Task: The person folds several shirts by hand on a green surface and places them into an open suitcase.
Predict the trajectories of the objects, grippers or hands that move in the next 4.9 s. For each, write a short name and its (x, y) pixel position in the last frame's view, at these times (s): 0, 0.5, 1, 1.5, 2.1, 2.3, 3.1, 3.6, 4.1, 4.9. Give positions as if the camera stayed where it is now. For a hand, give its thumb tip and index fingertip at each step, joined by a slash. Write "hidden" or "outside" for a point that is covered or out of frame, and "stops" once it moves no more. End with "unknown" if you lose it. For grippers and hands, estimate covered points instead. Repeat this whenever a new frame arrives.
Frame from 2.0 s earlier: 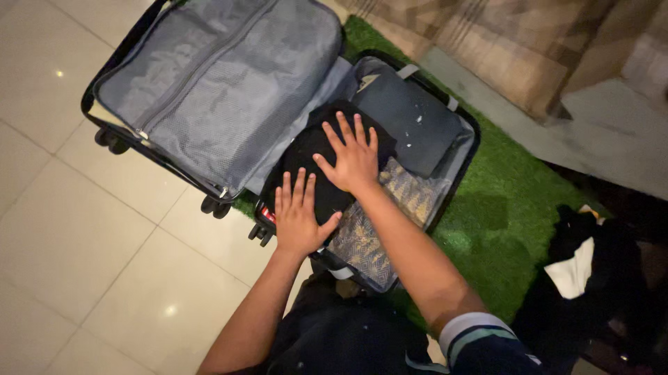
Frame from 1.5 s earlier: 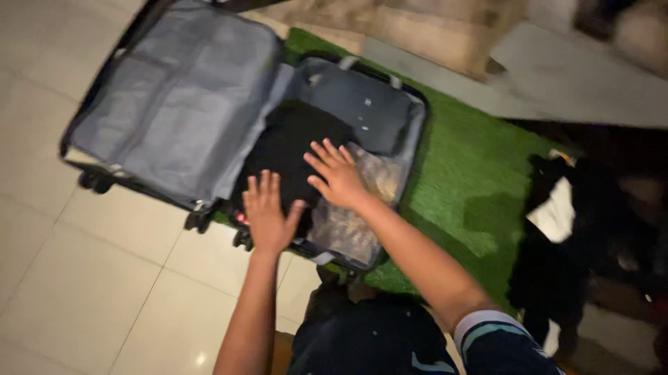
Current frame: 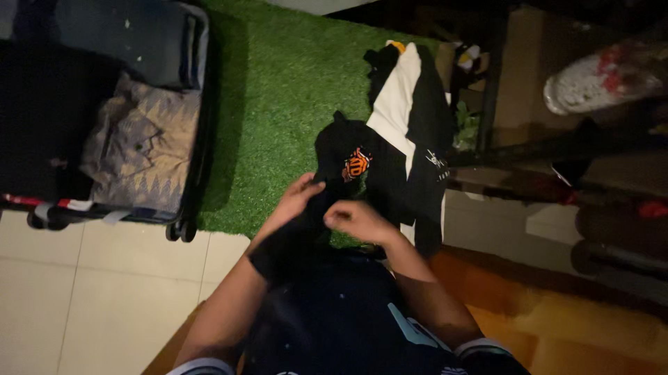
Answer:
black Harley-Davidson T-shirt: (334, 187) (288, 214) (206, 264) (178, 335) (172, 361) outside outside outside outside (205, 311)
left hand: (320, 183)/(325, 178) (304, 253)/(307, 254) (228, 264)/(221, 239) (147, 326)/(142, 313) (85, 344)/(85, 335) (101, 349)/(90, 334) outside outside (69, 359)/(71, 355) (100, 290)/(100, 292)
right hand: (327, 222)/(326, 220) (300, 200)/(293, 188) (227, 266)/(230, 241) (252, 280)/(252, 263) (316, 297)/(313, 291) (283, 322)/(288, 306) (259, 330)/(272, 327) (261, 320)/(273, 318) (275, 328)/(276, 309) (354, 264)/(360, 262)

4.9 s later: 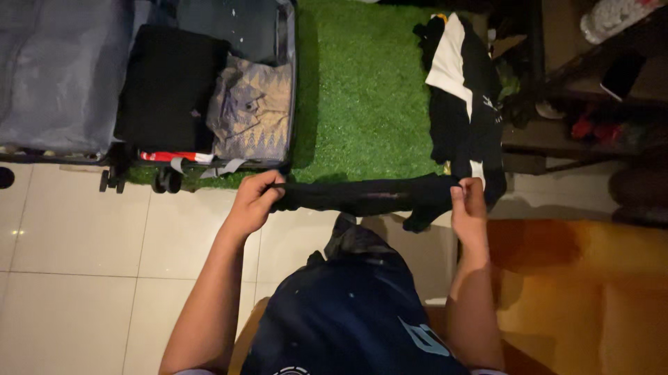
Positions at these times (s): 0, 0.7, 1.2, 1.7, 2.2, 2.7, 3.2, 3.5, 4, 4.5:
black Harley-Davidson T-shirt: (367, 196) (381, 160) (375, 145) (381, 145) (374, 164) (378, 181) (408, 192) (426, 102) (404, 85) (400, 95)
left hand: (280, 191)/(278, 195) (300, 156)/(293, 153) (272, 116)/(271, 111) (279, 127)/(276, 123) (266, 162)/(263, 156) (243, 172)/(241, 167) (228, 213)/(195, 188) (256, 64)/(253, 58) outside outside
right hand: (453, 188)/(459, 186) (471, 137)/(477, 134) (477, 135)/(483, 132) (503, 138)/(508, 131) (493, 152)/(491, 146) (542, 200)/(548, 193) (654, 224)/outside (662, 107)/outside (509, 27)/(514, 25) (480, 16)/(485, 18)

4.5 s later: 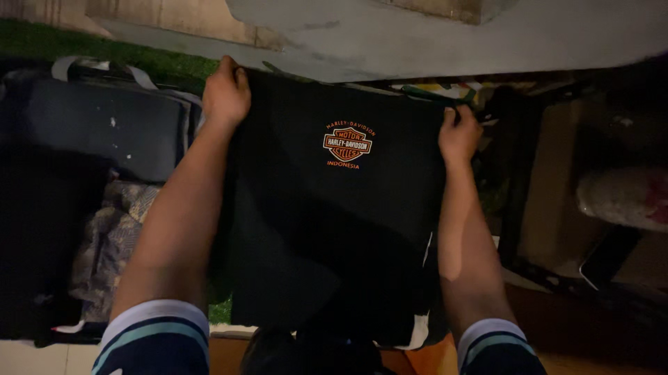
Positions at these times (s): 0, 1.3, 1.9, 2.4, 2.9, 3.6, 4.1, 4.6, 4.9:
black Harley-Davidson T-shirt: (336, 214) (333, 219) (327, 237) (320, 241) (320, 238) (331, 241) (331, 241) (331, 231) (334, 223)
left hand: (241, 68)/(236, 68) (248, 313)/(234, 304) (210, 336)/(213, 334) (215, 337)/(214, 344) (215, 357)/(210, 353) (332, 359)/(331, 354) (304, 313)/(299, 308) (253, 318)/(225, 308) (259, 314)/(247, 313)
right hand: (449, 108)/(456, 108) (406, 313)/(415, 309) (418, 331)/(419, 329) (386, 347)/(398, 358) (391, 354)/(399, 352) (431, 276)/(431, 274) (394, 214)/(394, 210) (229, 180)/(220, 159) (239, 144)/(237, 140)

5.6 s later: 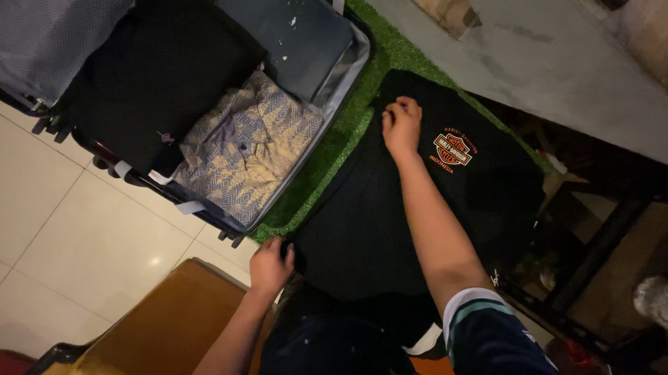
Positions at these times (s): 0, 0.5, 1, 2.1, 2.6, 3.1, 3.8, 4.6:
black Harley-Davidson T-shirt: (402, 208) (400, 212) (404, 218) (407, 221) (397, 219) (382, 200) (378, 202) (374, 202)
left hand: (292, 247)/(282, 242) (292, 250)/(285, 244) (310, 269)/(301, 270) (314, 268)/(300, 257) (298, 277)/(293, 275) (276, 268)/(271, 270) (280, 265)/(271, 262) (317, 252)/(309, 247)
right hand: (382, 116)/(388, 107) (404, 104)/(416, 115) (420, 114)/(432, 108) (431, 110)/(430, 90) (426, 94)/(420, 86) (411, 59)/(406, 54) (447, 116)/(462, 106) (408, 137)/(421, 136)

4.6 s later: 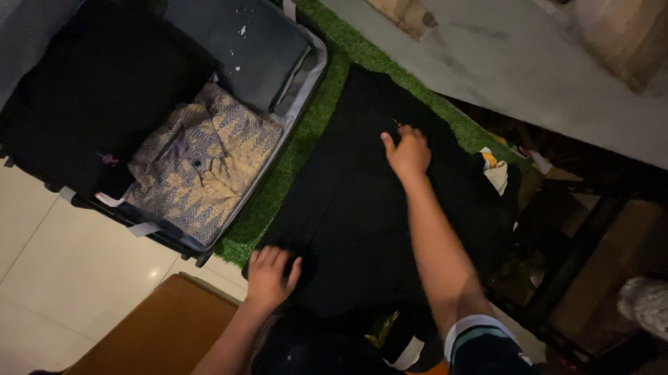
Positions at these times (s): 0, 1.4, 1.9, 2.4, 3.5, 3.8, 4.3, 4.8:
black Harley-Davidson T-shirt: (355, 203) (370, 216) (370, 215) (378, 218) (372, 224) (376, 222) (358, 216) (357, 221)
left hand: (298, 260)/(289, 255) (369, 90)/(374, 75) (365, 154)/(349, 147) (349, 179)/(339, 174) (398, 280)/(391, 272) (402, 307)/(397, 296) (366, 323)/(364, 308) (338, 323)/(339, 310)
right hand: (387, 135)/(399, 132) (397, 180)/(401, 166) (372, 185)/(379, 159) outside outside outside/(511, 373) (478, 236)/(495, 242) (474, 239)/(498, 220)

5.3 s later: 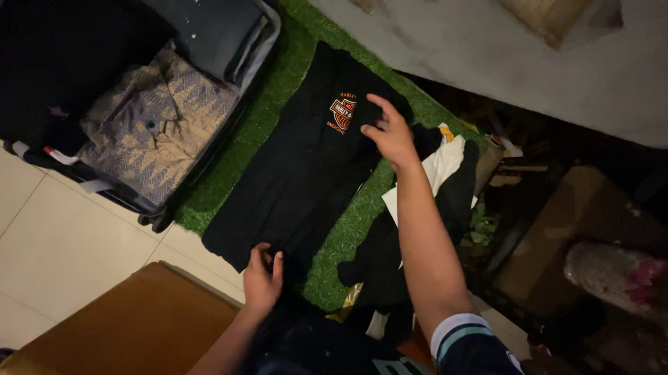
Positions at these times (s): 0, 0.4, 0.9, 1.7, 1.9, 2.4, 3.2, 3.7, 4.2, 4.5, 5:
black Harley-Davidson T-shirt: (305, 172) (303, 168) (305, 170) (312, 171) (310, 169) (314, 167) (314, 167) (312, 167) (311, 169) (311, 173) (317, 178)
left hand: (278, 255)/(269, 245) (277, 269)/(265, 270) (260, 281)/(252, 277) (356, 115)/(341, 98) (346, 109)/(340, 98) (327, 105)/(323, 84) (331, 109)/(345, 92) (352, 195)/(369, 189) (344, 158)/(340, 142) (338, 135)/(334, 127) (318, 60)/(326, 51)
right hand: (368, 129)/(374, 101) (403, 122)/(406, 105) (400, 103)/(405, 99) (403, 116)/(406, 111) (400, 114)/(403, 109) (397, 109)/(403, 107) (388, 126)/(396, 113) (395, 112)/(398, 112) (398, 105)/(403, 114) (393, 117)/(402, 125) (399, 116)/(416, 107)

